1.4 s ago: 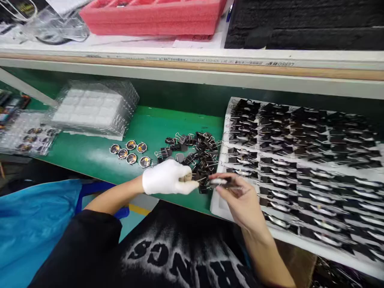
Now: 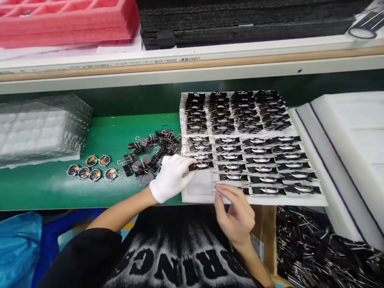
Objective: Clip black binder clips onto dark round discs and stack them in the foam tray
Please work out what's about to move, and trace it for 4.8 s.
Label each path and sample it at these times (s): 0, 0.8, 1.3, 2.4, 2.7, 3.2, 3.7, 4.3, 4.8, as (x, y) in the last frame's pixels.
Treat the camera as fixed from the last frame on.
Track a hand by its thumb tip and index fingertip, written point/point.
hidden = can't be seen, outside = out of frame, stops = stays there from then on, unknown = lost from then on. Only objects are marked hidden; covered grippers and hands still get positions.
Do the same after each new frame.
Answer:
round silver watch case: (110, 174) (110, 174) (110, 174) (112, 178) (113, 181) (138, 183) (153, 175) (152, 181) (159, 183)
dark round disc: hidden hidden hidden (150, 184) (142, 182) (145, 183) (158, 173) (158, 179) (164, 182)
black binder clip: hidden hidden hidden hidden hidden hidden hidden (138, 176) (159, 177)
left hand: (194, 170)/(195, 162) (196, 171)/(190, 163) (178, 164)/(176, 161) (116, 183)/(111, 172) (118, 184)/(111, 177) (143, 184)/(140, 176) (121, 158)/(114, 168) (135, 169)/(138, 183) (154, 186)/(140, 191)
right hand: (219, 196)/(217, 189) (197, 199)/(187, 196) (194, 197)/(183, 192) (150, 188)/(150, 177) (146, 187)/(140, 175) (142, 185)/(143, 171) (158, 173)/(162, 167) (156, 181)/(157, 173) (161, 184)/(161, 177)

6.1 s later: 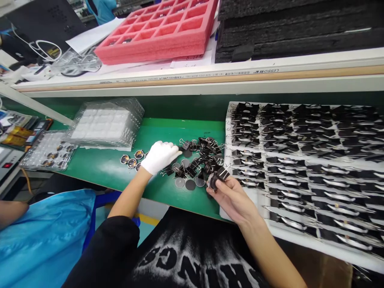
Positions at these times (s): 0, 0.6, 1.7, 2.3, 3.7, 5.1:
round silver watch case: (214, 182) (212, 183) (225, 184) (247, 206) (249, 195) (249, 195)
dark round disc: (214, 182) (211, 181) (225, 182) (247, 204) hidden hidden
black binder clip: (223, 174) (219, 179) (235, 181) (260, 210) (257, 198) (257, 198)
black binder clip: hidden (203, 178) (215, 191) (239, 197) (238, 194) hidden
round silver watch case: hidden hidden (151, 156) (151, 156) (148, 157) (203, 188)
left hand: (180, 153)/(172, 154) (193, 183)/(183, 184) (208, 181)/(206, 201) (234, 199)/(231, 204) (153, 163)/(149, 149) (182, 184)/(177, 167)
right hand: (215, 181)/(215, 178) (205, 189)/(202, 175) (223, 187)/(226, 179) (249, 214)/(247, 197) (203, 202)/(194, 197) (202, 188)/(204, 182)

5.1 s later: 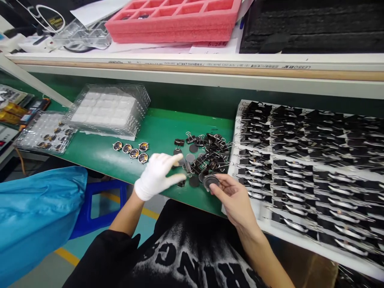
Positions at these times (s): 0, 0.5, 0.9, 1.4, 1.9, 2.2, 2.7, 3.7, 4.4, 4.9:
round silver watch case: (211, 183) (209, 186) (213, 187) (219, 191) (226, 175) (220, 177) (229, 176) (218, 199) (226, 202) (236, 202)
dark round disc: (211, 182) (210, 184) (213, 186) (219, 189) (227, 173) (220, 175) (230, 175) (218, 198) (226, 200) (240, 205)
black binder clip: (181, 182) (185, 174) (204, 179) (209, 182) (216, 181) (213, 182) (224, 185) (228, 200) (239, 203) (254, 210)
black binder clip: hidden hidden (173, 163) (173, 163) (173, 163) (173, 163) (166, 162) (211, 187) (214, 203) (226, 200)
left hand: (188, 178)/(184, 160) (182, 175)/(177, 185) (199, 183)/(197, 189) (202, 191)/(191, 191) (208, 190)/(196, 195) (207, 191)/(196, 197) (173, 161)/(164, 168) (201, 195)/(189, 194) (203, 210)/(188, 209) (216, 197)/(209, 206)
right hand: (210, 184)/(211, 178) (207, 185)/(207, 178) (210, 188)/(211, 181) (215, 189)/(215, 183) (228, 171)/(226, 170) (221, 174)/(220, 174) (228, 173)/(226, 169) (214, 202)/(211, 197) (224, 205)/(219, 200) (240, 210)/(232, 207)

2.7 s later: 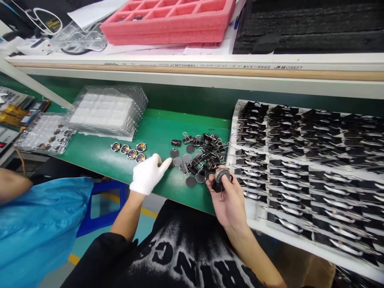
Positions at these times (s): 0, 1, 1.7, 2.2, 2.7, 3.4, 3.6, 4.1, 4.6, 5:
round silver watch case: (223, 177) (213, 200) (221, 202) (230, 203) (250, 214) (249, 214) (248, 203) (246, 205) (249, 206) (245, 205)
dark round disc: (224, 176) (212, 198) (221, 201) (234, 206) (250, 211) hidden hidden hidden hidden hidden
black binder clip: (218, 186) (222, 200) (233, 203) (248, 210) (265, 218) (260, 219) (257, 205) (255, 209) (259, 209) (255, 208)
black binder clip: (162, 162) (206, 187) (209, 204) (221, 200) (240, 209) (242, 212) (239, 201) (237, 203) (240, 203) (236, 202)
left hand: (169, 162)/(160, 169) (197, 196)/(184, 195) (198, 210)/(183, 209) (210, 197)/(203, 206) (231, 208)/(225, 213) (230, 214)/(231, 202) (230, 204)/(229, 191) (230, 207)/(230, 193) (233, 208)/(231, 194) (228, 203)/(227, 203)
right hand: (222, 174)/(221, 170) (208, 202)/(206, 197) (218, 205)/(214, 200) (233, 210)/(225, 207) (251, 219)/(260, 195) (257, 228)/(273, 221) (268, 221)/(281, 220) (263, 217)/(263, 217) (265, 216)/(268, 208) (260, 214)/(262, 204)

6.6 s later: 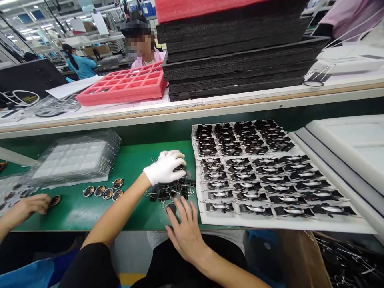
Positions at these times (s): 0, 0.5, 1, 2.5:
watch case with dark disc and two binder clips: (216, 185) (216, 185) (216, 185) (196, 208)
round silver watch case: (218, 194) (218, 194) (218, 194) (196, 225)
black binder clip: (226, 194) (226, 194) (226, 194) (207, 228)
black binder clip: (211, 195) (211, 195) (211, 195) (186, 222)
round silver watch case: (218, 206) (218, 206) (218, 206) (196, 250)
black binder clip: (228, 207) (228, 207) (228, 207) (207, 253)
black binder clip: (210, 206) (210, 206) (210, 206) (185, 246)
white foam tray of clipped discs: (255, 168) (255, 168) (255, 168) (269, 204)
pile of black binder clips and discs: (173, 184) (170, 172) (169, 163) (169, 163)
left hand: (184, 173)/(185, 168) (185, 202)/(186, 194) (196, 194)/(192, 171) (194, 148)/(190, 167)
right hand: (167, 225)/(167, 208) (169, 231)/(166, 217) unknown

